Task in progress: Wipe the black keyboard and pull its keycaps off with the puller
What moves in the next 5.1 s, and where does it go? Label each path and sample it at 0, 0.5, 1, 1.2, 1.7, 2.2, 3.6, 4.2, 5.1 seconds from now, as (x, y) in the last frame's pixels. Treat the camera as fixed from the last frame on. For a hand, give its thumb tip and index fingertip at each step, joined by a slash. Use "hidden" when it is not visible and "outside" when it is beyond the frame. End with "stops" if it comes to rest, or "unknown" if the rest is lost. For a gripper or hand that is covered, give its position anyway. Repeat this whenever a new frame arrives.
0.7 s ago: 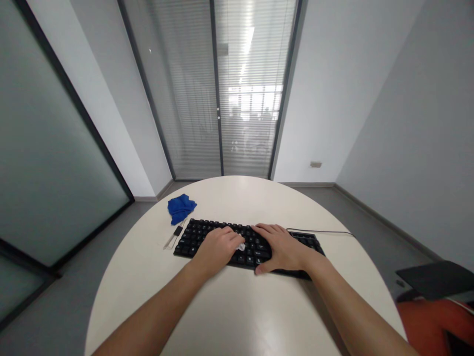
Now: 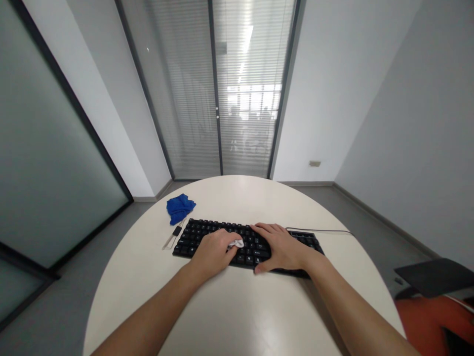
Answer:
crumpled white wipe: (236, 243) (235, 244) (244, 249) (248, 256) (246, 248) (246, 247) (228, 229) (224, 230) (218, 231)
left hand: (236, 244)/(241, 242) (234, 248)/(241, 244) (243, 251)/(250, 247) (245, 258)/(253, 254) (242, 251)/(251, 246) (244, 248)/(251, 245) (228, 230)/(233, 227) (222, 232)/(227, 228) (218, 232)/(221, 229)
right hand: (258, 274)/(250, 226) (258, 273)/(250, 226) (257, 273)/(250, 227) (257, 273)/(251, 227) (257, 274)/(251, 227) (258, 274)/(251, 227) (253, 282)/(249, 229) stops

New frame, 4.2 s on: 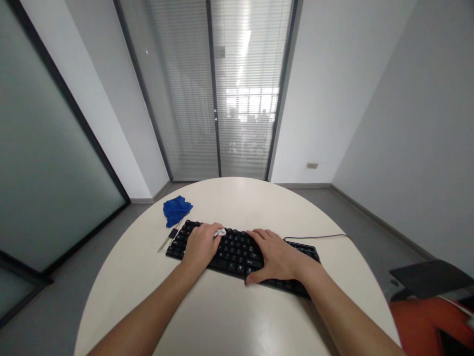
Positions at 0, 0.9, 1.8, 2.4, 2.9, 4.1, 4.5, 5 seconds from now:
crumpled white wipe: (221, 232) (215, 233) (225, 234) (230, 241) (232, 239) (224, 230) (228, 231) (234, 232)
left hand: (219, 234)/(224, 230) (215, 235)/(218, 231) (222, 237)/(228, 233) (225, 243)/(236, 239) (226, 239)/(235, 236) (219, 232)/(226, 228) (225, 233)/(232, 229) (230, 234)/(238, 231)

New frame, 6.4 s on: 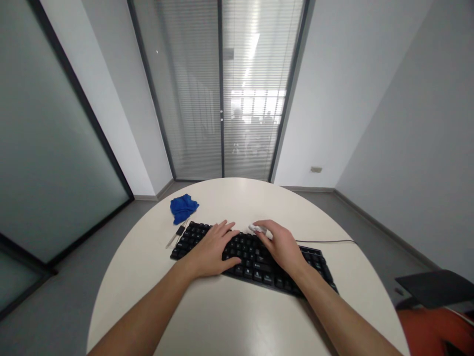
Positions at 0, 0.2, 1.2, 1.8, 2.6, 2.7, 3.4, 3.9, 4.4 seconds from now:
crumpled white wipe: (257, 229) (248, 237) (253, 233) (249, 242) (254, 252) (256, 249) (261, 255) (265, 263) (267, 258)
black wired keyboard: (249, 257) (249, 258) (252, 256) (253, 253) (253, 250) (253, 250) (252, 249) stops
left hand: (239, 259)/(241, 233) (239, 282)/(243, 235) (245, 280)/(245, 234) unknown
right hand: (256, 232)/(252, 228) (252, 240)/(242, 233) (257, 236)/(250, 233) (255, 245)/(245, 242) (255, 254)/(249, 253) (256, 251)/(250, 250) (262, 260)/(253, 260) (267, 267)/(257, 270) (271, 262)/(260, 265)

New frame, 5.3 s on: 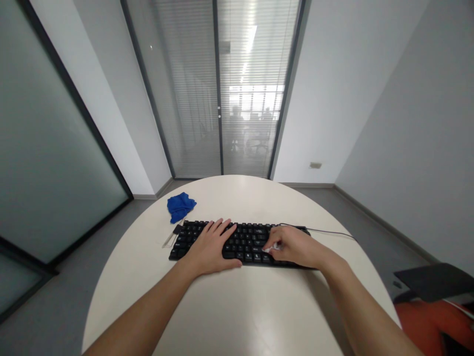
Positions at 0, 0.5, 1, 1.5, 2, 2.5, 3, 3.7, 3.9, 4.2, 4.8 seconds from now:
crumpled white wipe: (270, 248) (270, 257) (259, 245) (267, 239) (252, 242) (257, 236) (263, 238) (266, 239) (260, 228) (260, 231) (249, 231)
right hand: (274, 251)/(263, 251) (275, 262)/(266, 264) (262, 244)/(254, 247) (271, 241)/(261, 241) (257, 241)/(248, 242) (260, 235)/(252, 235) (266, 237)/(258, 238) (269, 239)/(261, 239) (266, 232)/(257, 231) (264, 231)/(257, 233) (252, 232)/(246, 230)

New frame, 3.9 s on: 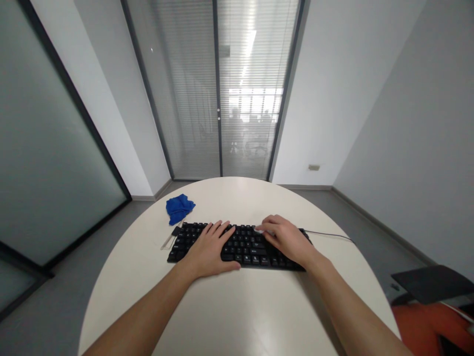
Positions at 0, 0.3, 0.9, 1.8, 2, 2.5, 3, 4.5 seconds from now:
crumpled white wipe: (258, 230) (258, 233) (247, 233) (248, 232) (245, 234) (247, 240) (238, 239) (258, 227)
left hand: (239, 269)/(237, 228) (240, 268)/(237, 228) (239, 268)/(237, 228) (240, 269)/(238, 228) (240, 269)/(237, 228) (240, 269)/(238, 228) (241, 269)/(236, 226) (248, 276)/(241, 230)
right hand: (264, 234)/(256, 233) (262, 233)/(255, 235) (251, 234)/(244, 232) (252, 233)/(246, 232) (248, 236)/(240, 234) (250, 241)/(244, 241) (241, 240)/(235, 240) (261, 228)/(256, 228)

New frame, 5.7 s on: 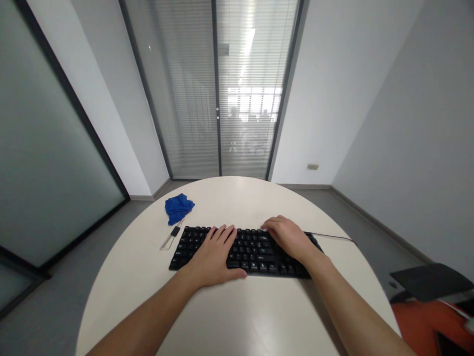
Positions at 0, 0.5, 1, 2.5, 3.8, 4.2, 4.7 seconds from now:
crumpled white wipe: (264, 229) (266, 229) (268, 233) (270, 245) (268, 258) (246, 261) (268, 257)
right hand: (268, 229)/(260, 232) (272, 229)/(263, 231) (272, 232)/(264, 236) (276, 248)/(267, 250) (274, 263)/(263, 264) (253, 259)/(242, 262) (275, 258)/(261, 261)

